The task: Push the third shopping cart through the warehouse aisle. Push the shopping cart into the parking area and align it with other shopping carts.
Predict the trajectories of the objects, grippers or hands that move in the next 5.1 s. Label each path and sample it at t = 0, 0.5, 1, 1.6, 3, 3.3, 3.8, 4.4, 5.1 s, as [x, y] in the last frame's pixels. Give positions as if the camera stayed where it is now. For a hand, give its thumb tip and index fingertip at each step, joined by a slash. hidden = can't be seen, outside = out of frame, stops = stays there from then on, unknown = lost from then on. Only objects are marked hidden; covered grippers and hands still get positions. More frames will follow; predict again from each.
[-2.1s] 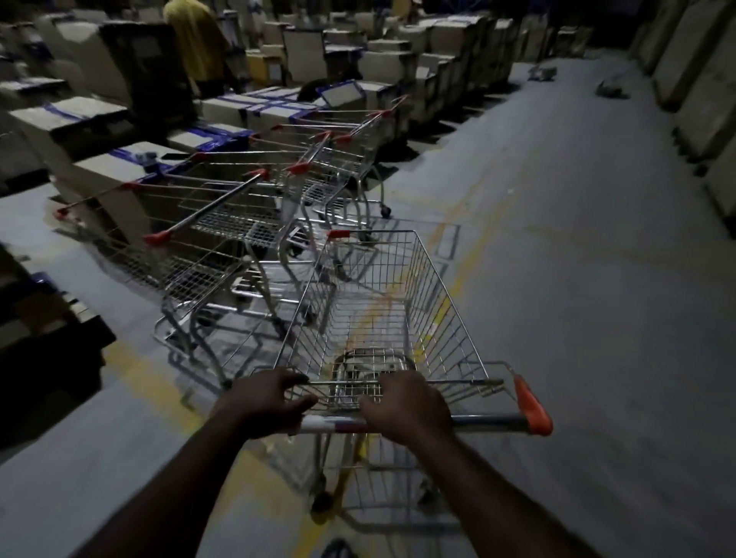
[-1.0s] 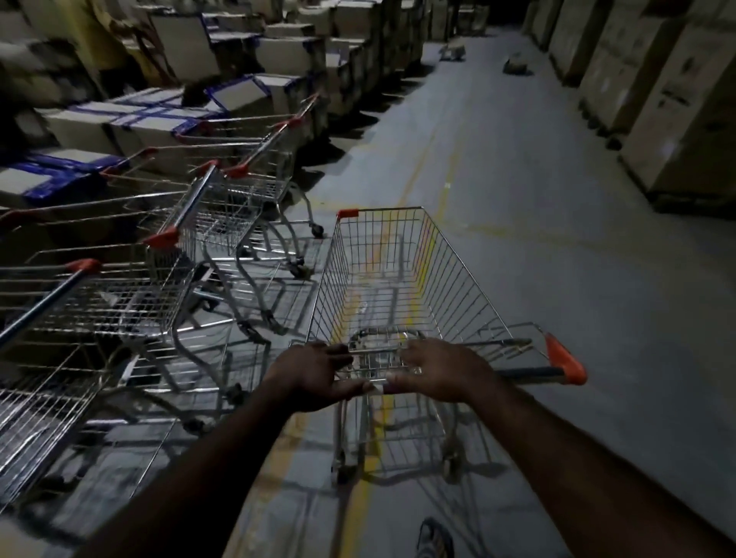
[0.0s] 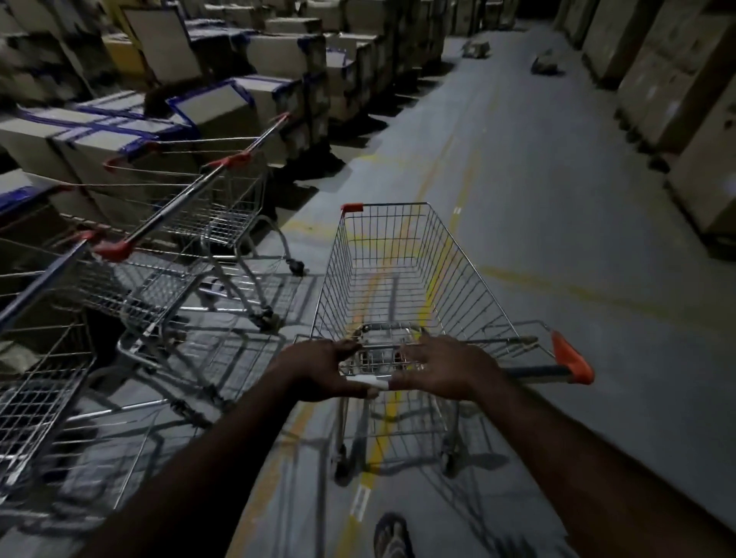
wire shopping cart with red handle ends: [397, 282] [424, 194] [427, 148] [398, 121] [330, 94] [316, 94] [316, 89] [323, 88] [323, 88]
left hand: [378, 393]/[361, 338] [426, 266]/[404, 244] [439, 201]/[411, 192] [425, 156]/[398, 158] [360, 112]/[339, 124] [341, 109]/[321, 119] [336, 103]/[319, 120] [320, 107]/[305, 104] [297, 104]/[275, 95]
right hand: [388, 377]/[400, 345] [435, 250]/[435, 250] [441, 196]/[436, 194] [423, 140]/[419, 151] [354, 109]/[348, 116] [341, 110]/[335, 115] [334, 109]/[328, 116] [321, 103]/[305, 100] [300, 97]/[277, 90]

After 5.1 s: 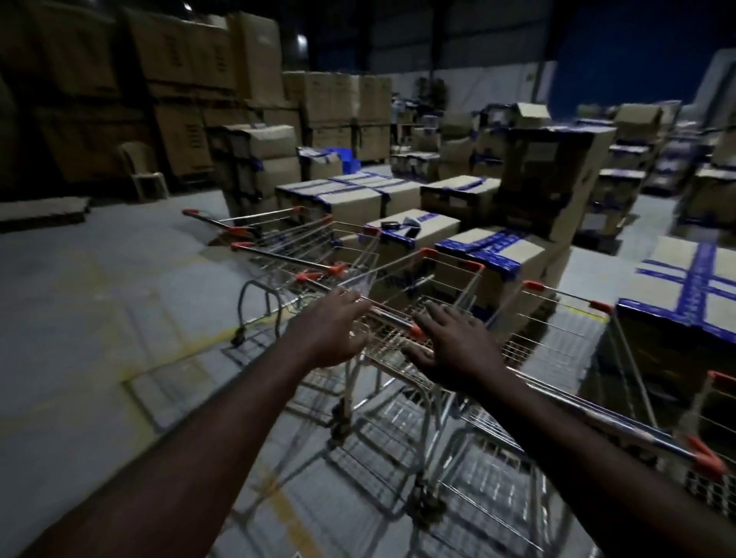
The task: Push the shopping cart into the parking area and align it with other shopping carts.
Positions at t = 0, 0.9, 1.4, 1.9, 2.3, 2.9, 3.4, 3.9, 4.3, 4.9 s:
wire shopping cart with red handle ends: [267, 232] [267, 232] [267, 232] [267, 232] [267, 232] [266, 228] [260, 226] [265, 225] [283, 220] [286, 218]
left hand: [372, 336]/[372, 299] [179, 250]/[169, 227] [150, 224]/[145, 206] [160, 211]/[162, 191] [190, 199]/[195, 183] [206, 213]/[214, 217] [190, 219]/[211, 218] [200, 220]/[217, 215] [222, 214]/[238, 211] [228, 214]/[243, 210]
right hand: [403, 345]/[410, 308] [207, 243]/[213, 226] [162, 221]/[169, 207] [174, 212]/[186, 199] [200, 208]/[214, 196] [230, 221]/[239, 234] [209, 214]/[221, 233] [214, 216]/[226, 233] [239, 210]/[245, 226] [234, 205]/[260, 215]

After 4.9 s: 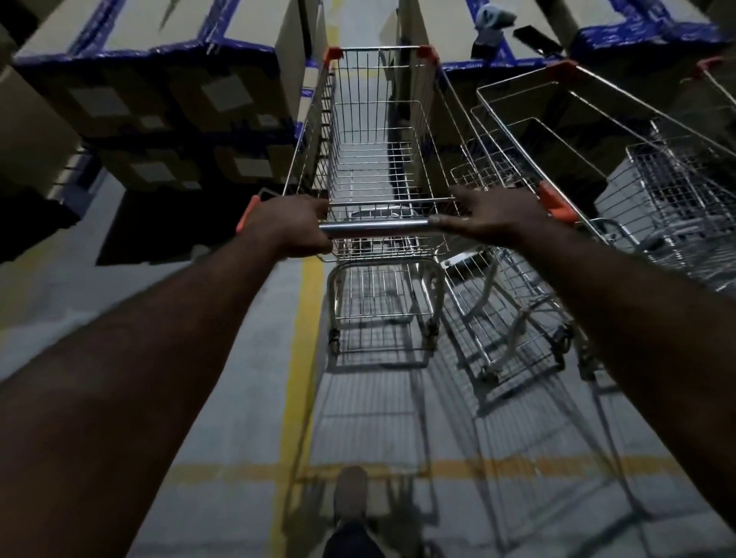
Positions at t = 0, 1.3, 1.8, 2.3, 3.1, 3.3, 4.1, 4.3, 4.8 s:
wire shopping cart with red handle ends: [377, 144] [382, 235] [379, 264] [345, 294] [357, 322] [358, 323] [370, 321] [369, 321] [349, 308]
left hand: [331, 248]/[330, 202] [295, 498]/[296, 420] outside/[289, 478] outside outside outside outside outside outside
right hand: [426, 214]/[451, 186] [481, 491]/[476, 416] [495, 553]/[500, 470] outside/[451, 545] outside outside outside outside outside

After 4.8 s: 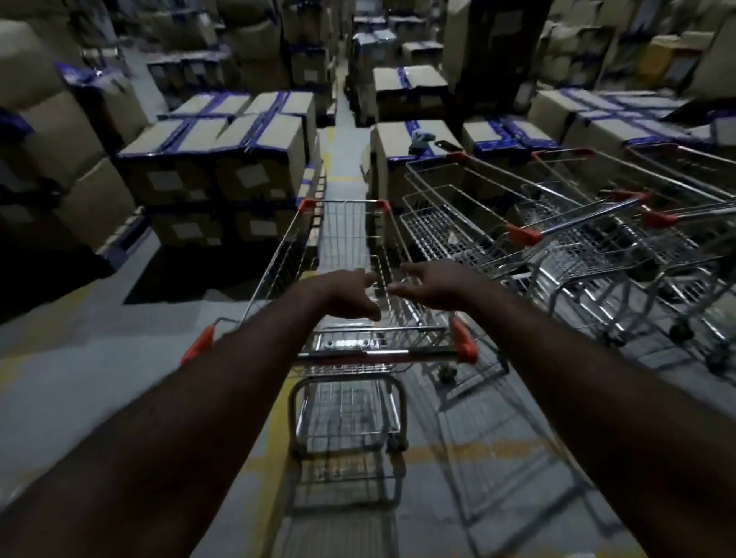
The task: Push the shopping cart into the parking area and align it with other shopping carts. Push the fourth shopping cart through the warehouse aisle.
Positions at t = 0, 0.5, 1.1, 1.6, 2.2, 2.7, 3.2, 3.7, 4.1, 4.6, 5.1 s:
wire shopping cart with red handle ends: [471, 213] [471, 213] [468, 219] [450, 220] [435, 210] [446, 208] [445, 211] [446, 226] [442, 233] [441, 244] [443, 250]
left hand: [376, 314]/[374, 274] [539, 238]/[523, 208] [568, 237]/[553, 226] [497, 238]/[498, 224] [457, 217]/[466, 201] [456, 208]/[463, 195] [460, 222]/[468, 209] [472, 254]/[480, 232] [472, 269]/[479, 243] [481, 296]/[476, 278] [496, 324]/[475, 311]
right hand: [387, 286]/[400, 264] [551, 228]/[560, 201] [577, 218]/[578, 191] [556, 228]/[545, 204] [522, 214]/[509, 198] [519, 209]/[510, 192] [530, 221]/[517, 205] [549, 249]/[541, 237] [552, 261]/[536, 241] [553, 285]/[536, 255] [568, 299]/[555, 271]

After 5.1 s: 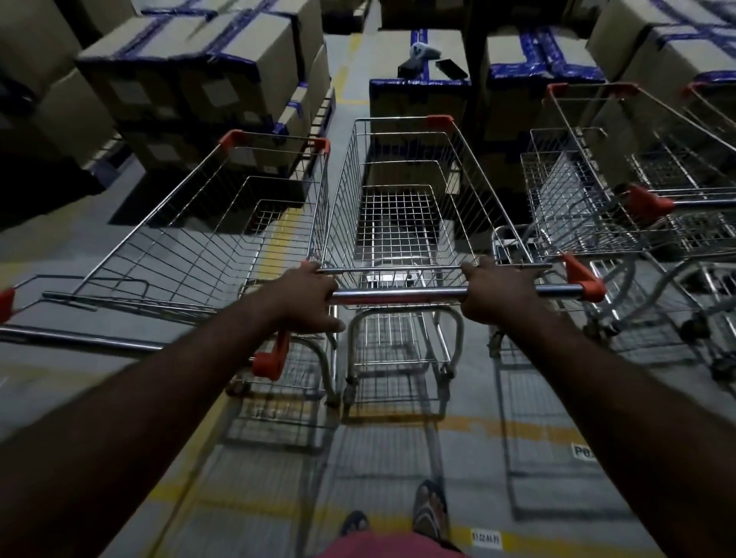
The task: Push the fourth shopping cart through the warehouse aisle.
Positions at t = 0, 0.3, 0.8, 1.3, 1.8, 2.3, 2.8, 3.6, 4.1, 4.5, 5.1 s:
wire shopping cart with red handle ends: [230, 236] [230, 236] [217, 254] [232, 257] [239, 253] [229, 260] [227, 261] [221, 264] [219, 262] [232, 261] [200, 217]
wire shopping cart with red handle ends: [405, 207] [406, 215] [405, 229] [411, 236] [413, 235] [414, 235] [417, 243] [418, 246] [418, 245] [422, 247] [410, 228]
left hand: [343, 329]/[331, 306] [337, 352]/[338, 298] [309, 373]/[318, 328] [312, 383]/[322, 336] [285, 391]/[300, 319] [290, 396]/[302, 322] [297, 394]/[306, 344] [294, 386]/[303, 346] [300, 388]/[306, 352] [308, 393]/[317, 352] [633, 361]/[646, 288]
right hand: [463, 304]/[464, 264] [470, 320]/[481, 285] [416, 351]/[437, 348] [414, 374]/[436, 367] [406, 370]/[432, 361] [403, 373]/[436, 374] [400, 390]/[433, 392] [395, 391]/[429, 392] [443, 405]/[470, 353] [453, 404]/[472, 350] [649, 347]/[652, 290]

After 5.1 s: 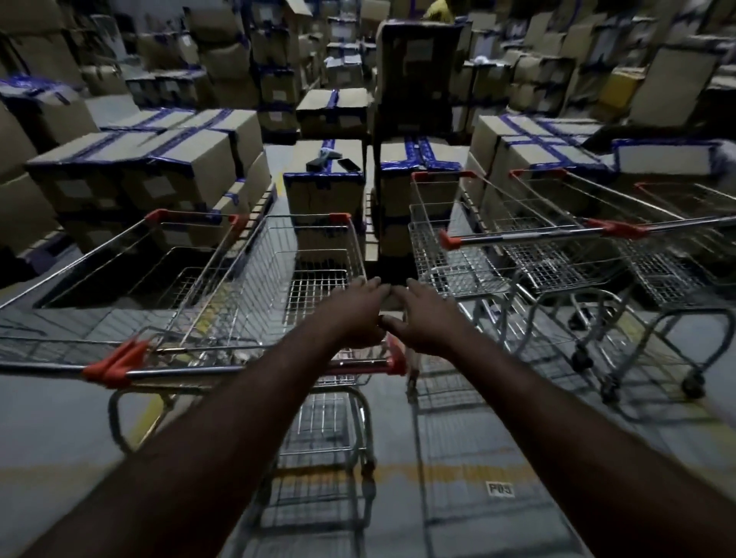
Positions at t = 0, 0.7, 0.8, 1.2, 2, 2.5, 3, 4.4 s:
wire shopping cart with white handle label: [466, 228] [466, 223] [463, 219] [455, 229] [433, 214] [437, 222] [428, 242] [427, 271]
left hand: [382, 331]/[389, 281] [503, 254]/[505, 231] [503, 251]/[502, 232] [494, 256]/[485, 235] [455, 230]/[438, 215] [459, 246]/[441, 231] [459, 276]/[439, 258] [407, 367]/[413, 317]
right hand: [380, 315]/[391, 281] [558, 247]/[569, 223] [560, 245]/[568, 221] [537, 242]/[535, 219] [485, 219]/[486, 218] [486, 239]/[499, 243] [491, 270]/[509, 270] [495, 333]/[514, 329]

